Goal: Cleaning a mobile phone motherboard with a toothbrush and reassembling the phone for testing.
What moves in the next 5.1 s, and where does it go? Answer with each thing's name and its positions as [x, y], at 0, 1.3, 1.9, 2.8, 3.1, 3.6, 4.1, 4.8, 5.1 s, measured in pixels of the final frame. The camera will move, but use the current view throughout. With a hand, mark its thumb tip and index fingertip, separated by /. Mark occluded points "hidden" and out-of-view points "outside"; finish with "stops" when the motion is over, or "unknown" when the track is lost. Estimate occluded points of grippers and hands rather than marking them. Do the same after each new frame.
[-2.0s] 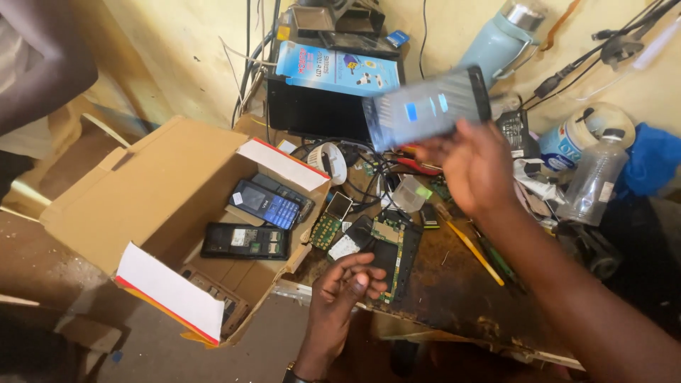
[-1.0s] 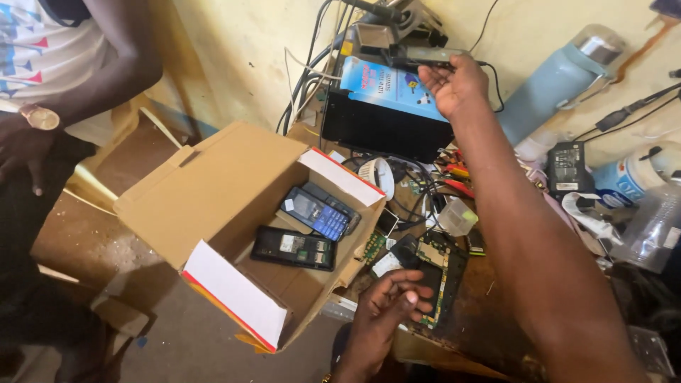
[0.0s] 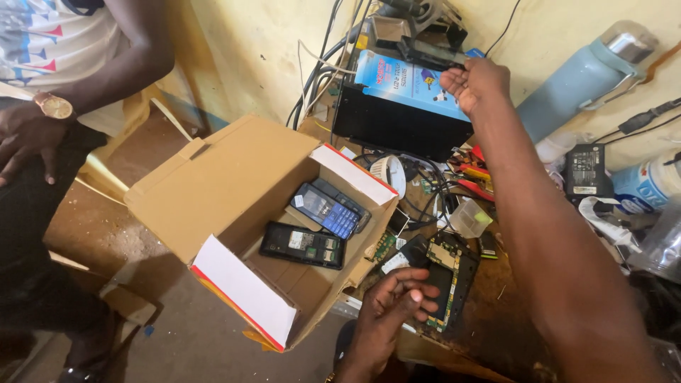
left hand: [420, 291]/[428, 274] [428, 296]/[439, 281] [430, 302]/[441, 290] [396, 287]/[410, 277] [398, 289]/[410, 279] [426, 312]/[430, 307] [422, 329]/[422, 311] [426, 328]/[426, 313] [439, 330]/[432, 327]
right hand: [467, 66]/[461, 65] [564, 353]/[534, 328] [514, 355]/[507, 329] [520, 313]/[509, 304] [508, 332]/[502, 325] [507, 334]/[505, 333] [501, 336]/[494, 332] [490, 339]/[487, 337] [476, 343]/[468, 326]

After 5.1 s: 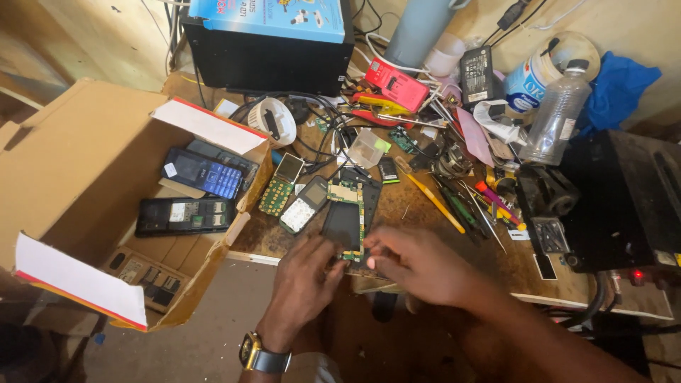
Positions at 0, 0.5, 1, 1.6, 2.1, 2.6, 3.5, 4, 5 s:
green L-shaped phone motherboard: [346, 194] [348, 193] [348, 194] [346, 195] [340, 193] [358, 179] [412, 183] [389, 211] [329, 170]
left hand: [344, 261]/[337, 259] [337, 259]/[343, 246] [336, 255]/[342, 249] [350, 260]/[348, 247] [351, 260]/[349, 254] [356, 267]/[360, 260] [345, 267]/[358, 249] [362, 274]/[361, 274] [330, 249]/[334, 243]
right hand: [370, 263]/[366, 250] [369, 262]/[359, 245] [366, 267]/[357, 249] [364, 258]/[354, 249] [373, 233]/[369, 234] [385, 213]/[381, 214] [386, 228]/[377, 227] [361, 260]/[355, 252] [364, 244]/[357, 226]

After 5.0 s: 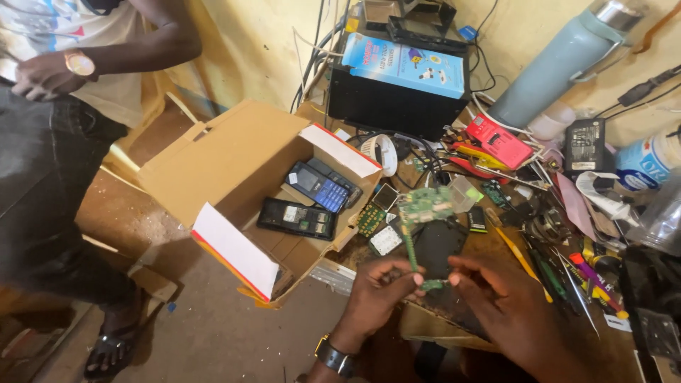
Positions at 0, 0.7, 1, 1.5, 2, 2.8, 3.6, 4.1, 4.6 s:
green L-shaped phone motherboard: [426, 205] [409, 200] [412, 201] [415, 203] [413, 206] [416, 206] [420, 209] stops
left hand: [421, 277]/[424, 272] [416, 277]/[416, 276] [418, 279]/[418, 278] [418, 280]/[418, 279] [420, 286]/[421, 279] [423, 286]/[424, 282] [424, 289]/[423, 287] stops
right hand: [456, 280]/[451, 262] [453, 295]/[444, 273] [453, 297]/[444, 275] [454, 295]/[446, 285] [449, 300]/[443, 284] [460, 293]/[439, 292] [456, 299]/[444, 301] [460, 299]/[452, 293] [459, 301]/[454, 295]

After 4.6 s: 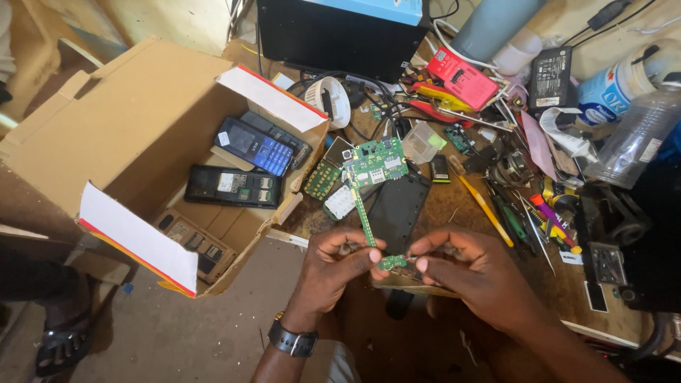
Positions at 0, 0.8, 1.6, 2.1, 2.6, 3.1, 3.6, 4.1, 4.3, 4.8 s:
green L-shaped phone motherboard: [376, 163] [379, 165] [380, 165] [381, 166] [375, 164] [362, 166] stops
right hand: [420, 263]/[415, 256] [422, 263]/[416, 255] [416, 265]/[407, 263] [417, 261]/[408, 260] [411, 269]/[402, 258] [413, 261]/[404, 260] stops

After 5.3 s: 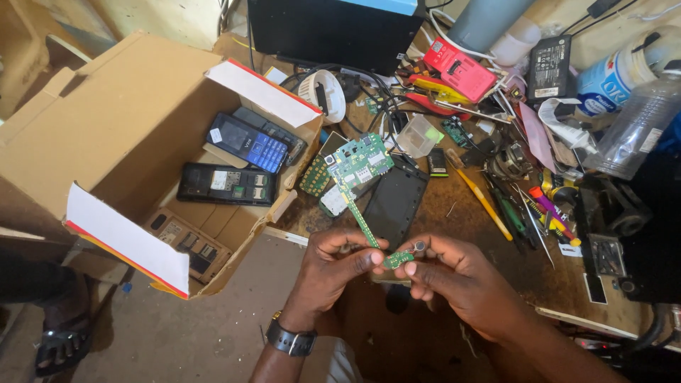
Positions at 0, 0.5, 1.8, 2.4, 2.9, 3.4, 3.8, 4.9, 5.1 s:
green L-shaped phone motherboard: [360, 162] [360, 164] [359, 165] [358, 168] [367, 173] [374, 175] stops
left hand: [379, 255]/[380, 252] [380, 257]/[381, 251] [383, 256]/[382, 260] [382, 257]/[382, 263] [387, 258]/[390, 252] stops
right hand: [408, 264]/[398, 264] [408, 267]/[398, 264] [417, 262]/[418, 268] [418, 259]/[420, 274] [410, 272]/[402, 264] stops

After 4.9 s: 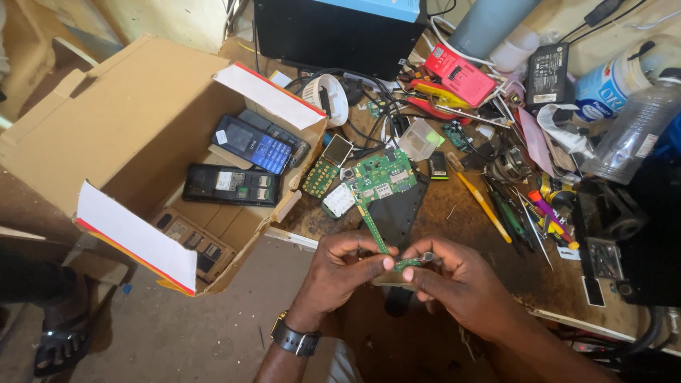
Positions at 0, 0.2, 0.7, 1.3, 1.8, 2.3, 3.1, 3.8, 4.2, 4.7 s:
right hand: [406, 272]/[404, 266] [406, 272]/[403, 268] [408, 273]/[405, 270] [407, 275]/[404, 272] [407, 273]/[404, 272] [406, 273]/[403, 269] [407, 273]/[403, 272] [407, 275]/[403, 271] [407, 272]/[406, 271] [408, 278]/[410, 278]

